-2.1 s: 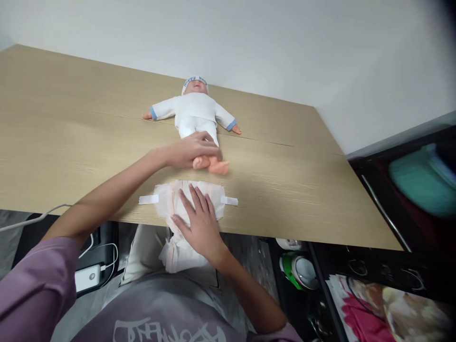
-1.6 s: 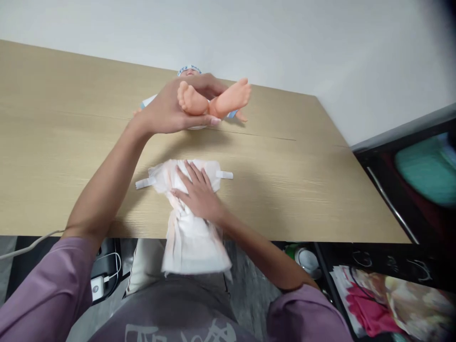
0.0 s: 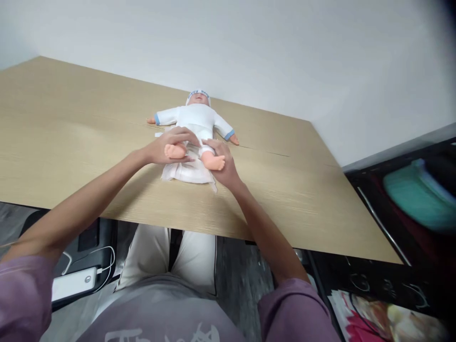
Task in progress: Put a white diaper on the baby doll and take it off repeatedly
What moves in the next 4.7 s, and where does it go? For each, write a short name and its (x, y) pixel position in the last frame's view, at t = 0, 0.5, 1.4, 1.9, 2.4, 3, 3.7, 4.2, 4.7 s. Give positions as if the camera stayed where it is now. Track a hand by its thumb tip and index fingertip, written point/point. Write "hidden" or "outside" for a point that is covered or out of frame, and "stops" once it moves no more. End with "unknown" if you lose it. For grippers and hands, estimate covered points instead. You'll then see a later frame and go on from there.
baby doll in white outfit: (196, 124) (196, 126) (196, 125) (196, 125) (195, 141) stops
white diaper with orange band: (189, 161) (189, 161) (192, 151) (197, 130) (194, 148) (194, 151) (195, 148) stops
left hand: (194, 162)/(200, 149) (160, 168)/(178, 166) (182, 154)/(179, 155) (190, 108)/(191, 116) (187, 127)/(180, 139) (218, 148)/(215, 141) (214, 157)/(215, 141) (213, 154)/(215, 138) (188, 134)/(189, 125)
right hand: (205, 158)/(200, 141) (216, 172)/(205, 167) (211, 162)/(207, 164) (212, 114)/(208, 124) (212, 139)/(212, 142) (221, 156)/(225, 158) (223, 141)/(226, 151) (211, 145)/(209, 140) (212, 155)/(206, 139)

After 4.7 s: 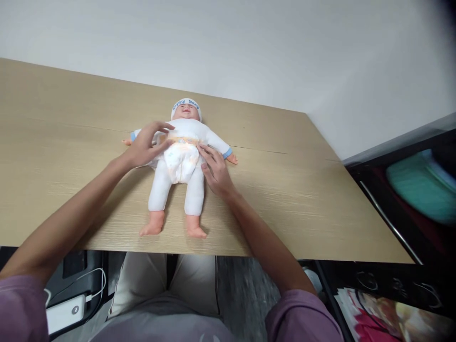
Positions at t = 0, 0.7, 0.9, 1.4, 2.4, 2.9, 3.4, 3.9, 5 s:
left hand: (172, 142)/(173, 130) (151, 165)/(139, 167) (148, 150)/(134, 158) (167, 129)/(165, 139) (173, 186)/(171, 187) (177, 175)/(165, 177) (175, 174)/(169, 173) (174, 173)/(161, 165) (171, 163)/(172, 164)
right hand: (202, 163)/(194, 146) (164, 145)/(164, 136) (166, 147)/(166, 133) (171, 140)/(169, 127) (177, 204)/(174, 203) (181, 177)/(186, 179) (181, 181)/(185, 174) (187, 173)/(197, 167) (189, 170)/(193, 172)

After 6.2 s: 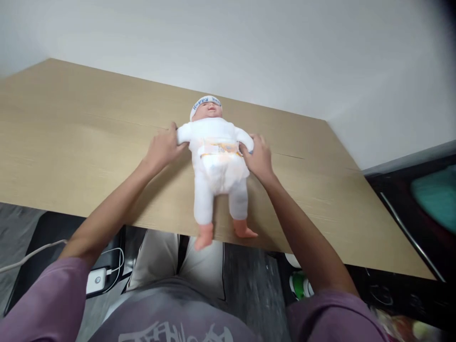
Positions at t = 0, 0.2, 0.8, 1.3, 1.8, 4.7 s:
baby doll in white outfit: (217, 157) (229, 211) (192, 328) outside outside (184, 339)
white diaper with orange band: (223, 169) (241, 231) (207, 314) (208, 317) (210, 317) (216, 268)
left hand: (184, 142)/(176, 133) (184, 207)/(172, 188) (146, 327)/(144, 303) (194, 330)/(196, 300) (211, 318)/(207, 313) outside/(221, 334)
right hand: (239, 141)/(244, 138) (259, 180)/(262, 166) (209, 264)/(204, 250) (216, 284)/(212, 284) (216, 271)/(212, 265) (220, 232)/(222, 227)

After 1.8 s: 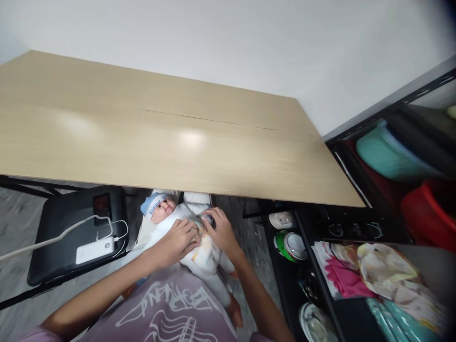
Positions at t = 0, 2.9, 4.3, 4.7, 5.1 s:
baby doll in white outfit: (189, 243) (179, 245) stops
white diaper with orange band: (202, 252) (208, 226) hidden hidden hidden
left hand: (201, 244)/(199, 243) (209, 274)/(209, 254) stops
right hand: (205, 218)/(202, 216) (209, 197)/(211, 195) unknown

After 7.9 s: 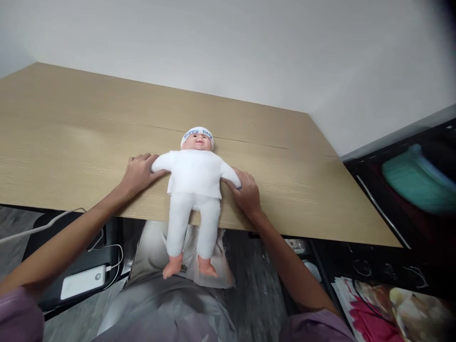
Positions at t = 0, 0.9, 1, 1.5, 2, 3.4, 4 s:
baby doll in white outfit: (195, 187) (200, 131) (201, 129) stops
white diaper with orange band: (212, 263) (212, 263) (212, 263) (212, 263) (212, 263) (203, 284) (194, 251)
left hand: (169, 170)/(159, 163) (180, 120)/(169, 118) (180, 119)/(170, 116) (174, 124)/(163, 116) (177, 136)/(161, 113) (196, 296)/(193, 266) (191, 253)/(188, 244)
right hand: (225, 179)/(228, 169) (220, 127)/(224, 122) (221, 126)/(224, 121) (225, 131)/(231, 126) (223, 149)/(232, 136) (209, 287)/(215, 274) (205, 234)/(211, 218)

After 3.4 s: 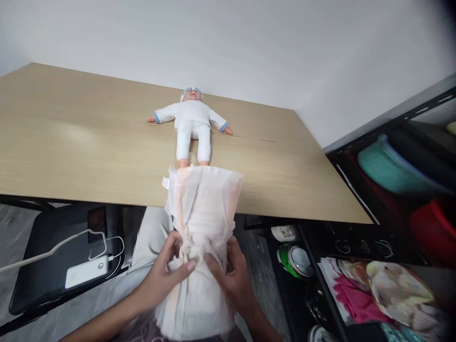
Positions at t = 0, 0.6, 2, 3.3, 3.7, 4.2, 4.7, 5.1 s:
baby doll in white outfit: (192, 122) (192, 122) (194, 121) (188, 112) (191, 117) (190, 123) stops
white diaper with orange band: (199, 249) (192, 229) (189, 204) hidden (187, 154) stops
left hand: (194, 262)/(191, 242) (189, 231)/(186, 227) (199, 165)/(205, 169) (213, 117)/(216, 111) (206, 142)/(212, 127) (174, 160)/(183, 152) (165, 161)/(180, 158) (179, 168)/(180, 160)
right hand: (205, 256)/(210, 246) (201, 215)/(206, 201) (176, 205)/(182, 181) unknown

